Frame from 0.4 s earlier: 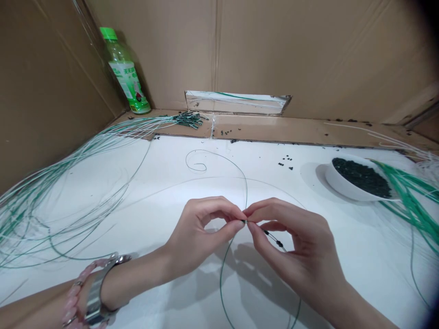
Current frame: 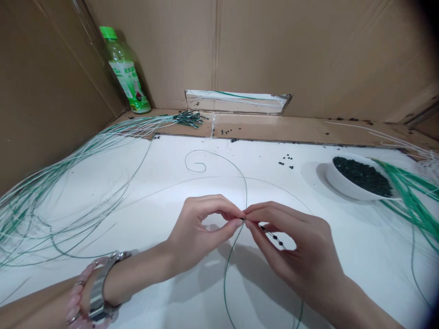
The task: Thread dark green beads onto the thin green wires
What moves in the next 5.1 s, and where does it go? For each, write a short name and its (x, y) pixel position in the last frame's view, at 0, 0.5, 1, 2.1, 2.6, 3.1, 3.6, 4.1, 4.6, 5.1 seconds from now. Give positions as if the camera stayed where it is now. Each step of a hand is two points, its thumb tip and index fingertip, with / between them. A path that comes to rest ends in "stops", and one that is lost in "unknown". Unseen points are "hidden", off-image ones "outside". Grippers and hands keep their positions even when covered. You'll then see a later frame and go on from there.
thin green wire with curled end: (225, 270) (225, 272) (227, 281) (273, 287) (248, 273) (225, 290) (223, 285) stops
thin white wire: (241, 177) (242, 178) (247, 184) hidden hidden (251, 181) (243, 181) stops
dark green bead: hidden hidden hidden hidden (255, 186) (247, 223) (244, 226) stops
left hand: (241, 222)/(245, 225) (239, 213)/(241, 220) (232, 212)/(232, 219) (284, 166)/(284, 166) (258, 185)/(251, 181) (247, 226)/(243, 219) (247, 229)/(240, 223) stops
right hand: (255, 224)/(245, 231) (248, 221)/(243, 228) (245, 223)/(241, 226) (274, 204)/(279, 208) (273, 199)/(269, 202) (256, 227)/(255, 236) (253, 231)/(251, 239) stops

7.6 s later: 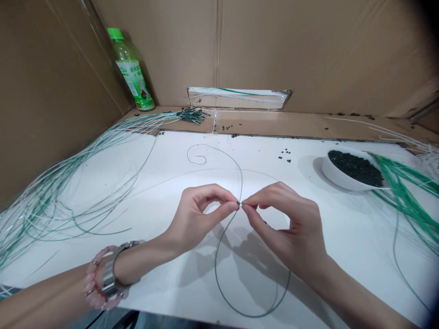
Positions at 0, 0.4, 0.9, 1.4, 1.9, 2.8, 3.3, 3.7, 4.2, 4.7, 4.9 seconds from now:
thin green wire with curled end: (216, 253) (216, 254) (215, 254) (217, 254) (231, 244) (270, 242) (242, 236) (229, 243) (226, 241) stops
thin white wire: (237, 169) (237, 169) (237, 169) (241, 169) hidden hidden hidden (247, 163) (243, 163) stops
dark green bead: hidden hidden hidden hidden hidden hidden (251, 182) (246, 198) (242, 201) stops
left hand: (239, 205)/(238, 208) (239, 205)/(240, 208) (237, 205)/(239, 207) (234, 208)/(239, 211) (247, 189)/(246, 194) (289, 155)/(283, 155) (253, 187)/(244, 183) (246, 203)/(242, 199) stops
right hand: (249, 206)/(245, 213) (249, 207)/(247, 217) (247, 208)/(247, 213) (243, 211)/(240, 213) (255, 189)/(249, 192) (286, 175)/(276, 179) (263, 190)/(260, 193) (253, 200)/(251, 205) (251, 203)/(251, 210) stops

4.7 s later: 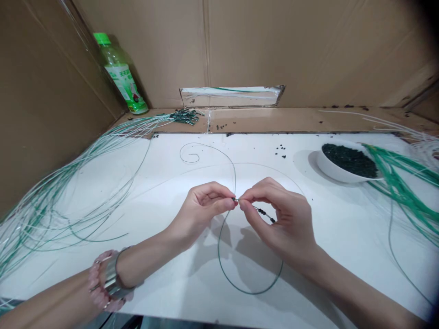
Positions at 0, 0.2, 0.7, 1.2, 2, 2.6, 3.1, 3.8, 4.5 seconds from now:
thin green wire with curled end: (219, 241) (219, 241) (218, 242) (218, 242) (218, 243) (218, 242) (215, 246) (211, 249) (206, 250)

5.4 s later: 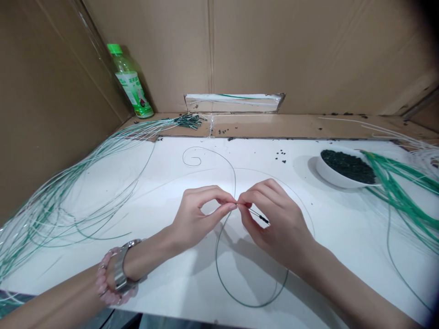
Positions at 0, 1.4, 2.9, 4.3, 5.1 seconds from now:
right hand: (245, 204)/(241, 211) (246, 205)/(243, 213) (247, 204)/(245, 214) (247, 205)/(252, 204) (247, 206)/(251, 207)

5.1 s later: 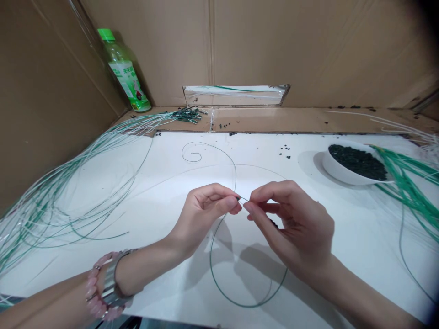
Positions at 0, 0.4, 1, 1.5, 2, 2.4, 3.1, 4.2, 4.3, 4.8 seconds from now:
thin green wire with curled end: (211, 249) (211, 250) (211, 251) (210, 253) (199, 264) (198, 265) (197, 265) (224, 247) (230, 241) (273, 218)
left hand: (238, 198)/(237, 204) (239, 200)/(240, 205) (241, 204)/(243, 205) (238, 200)/(243, 205) (239, 203)/(243, 210) (238, 202)/(241, 209) (238, 201)/(241, 206) (241, 190)/(237, 198) (251, 178)/(242, 188) (293, 146)/(290, 142)
right hand: (251, 206)/(257, 208) (253, 205)/(259, 208) (250, 207)/(257, 214) (254, 205)/(247, 203) (250, 206)/(249, 216) (249, 206)/(249, 216) (244, 205)/(246, 210) (251, 192)/(244, 195) (259, 184)/(252, 188) (294, 172)/(286, 178)

